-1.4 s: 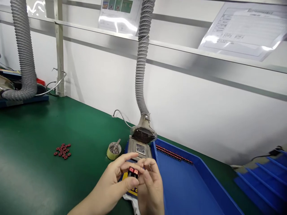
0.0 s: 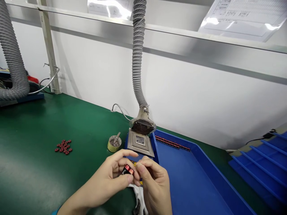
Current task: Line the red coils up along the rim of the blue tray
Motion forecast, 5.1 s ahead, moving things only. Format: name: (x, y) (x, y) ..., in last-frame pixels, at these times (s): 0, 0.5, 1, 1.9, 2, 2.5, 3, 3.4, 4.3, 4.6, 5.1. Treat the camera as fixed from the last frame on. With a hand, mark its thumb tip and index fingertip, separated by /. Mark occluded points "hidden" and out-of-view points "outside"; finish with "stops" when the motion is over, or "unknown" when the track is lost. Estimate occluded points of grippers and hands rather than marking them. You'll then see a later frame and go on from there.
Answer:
small bunch of red coils: (128, 170) (128, 169) (123, 164) (120, 164) (120, 164) (117, 163) (118, 164) (119, 165) (115, 161) (116, 163) (118, 164)
left hand: (136, 176)/(138, 158) (137, 173)/(139, 161) (133, 165)/(135, 165) (133, 163)/(131, 171) (133, 162)/(131, 171) (130, 161)/(126, 172) (131, 161)/(128, 172) (132, 162)/(130, 173) (127, 156)/(125, 166) (129, 158)/(127, 168) (131, 160)/(129, 169)
right hand: (138, 163)/(137, 169) (139, 162)/(137, 172) (133, 163)/(131, 166) (132, 163)/(133, 167) (133, 162)/(133, 169) (145, 162)/(143, 165) (138, 168)/(135, 164) (136, 169)/(136, 163) (134, 167)/(137, 157) (135, 170)/(137, 157) (135, 170)/(136, 158)

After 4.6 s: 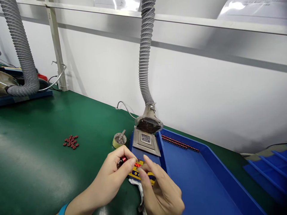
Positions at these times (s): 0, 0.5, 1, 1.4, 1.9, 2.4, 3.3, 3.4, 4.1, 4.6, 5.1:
small bunch of red coils: (122, 161) (124, 162) (123, 160) (124, 165) (124, 167) (124, 170) hidden hidden hidden hidden (126, 176)
left hand: (136, 157)/(134, 167) (138, 159)/(136, 168) (137, 157)/(134, 167) (139, 162)/(136, 172) (137, 165)/(137, 176) (137, 166)/(136, 176) (136, 171)/(138, 178) (135, 172)/(136, 182) (137, 171)/(139, 175) (137, 171)/(141, 177) (137, 170)/(140, 178)
right hand: (142, 169)/(146, 156) (142, 169)/(144, 157) (139, 171)/(137, 175) (143, 170)/(139, 162) (142, 170)/(138, 173) (143, 171)/(141, 166) (142, 172)/(138, 172) (144, 168)/(141, 178) (149, 165)/(148, 184) (142, 170)/(138, 174) (144, 171)/(142, 169)

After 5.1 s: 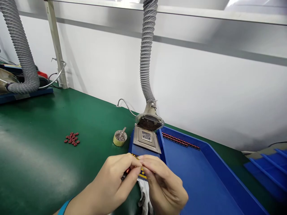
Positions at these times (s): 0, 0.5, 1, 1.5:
small bunch of red coils: (126, 173) (126, 171) (127, 171) (124, 167)
right hand: (144, 168)/(142, 166) (143, 170)/(144, 166) (146, 167)/(144, 168) (165, 165)/(162, 170)

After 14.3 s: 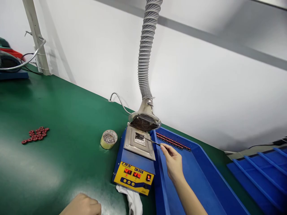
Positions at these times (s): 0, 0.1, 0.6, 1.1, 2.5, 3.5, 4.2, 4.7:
thin metal spatula: (152, 141) (152, 143) (149, 150) (147, 149) (148, 145) (157, 149) (154, 152) (155, 155)
right hand: (161, 146)/(159, 145) (161, 148)/(160, 147) (160, 153)/(158, 151) (157, 149)/(155, 149) (156, 146)/(154, 145) (168, 151)/(164, 149) (166, 154)/(163, 152) (165, 155)/(161, 154)

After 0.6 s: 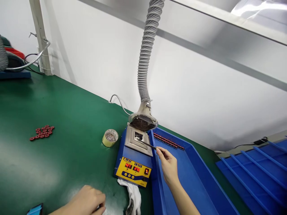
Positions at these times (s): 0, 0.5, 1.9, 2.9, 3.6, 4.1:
thin metal spatula: (149, 145) (147, 144) (148, 141) (155, 143) (153, 145) (154, 147)
right hand: (157, 149)/(156, 148) (154, 146)/(153, 146) (154, 144)/(152, 143) (164, 147)/(161, 146) (163, 149)/(160, 148) (161, 150)/(159, 149)

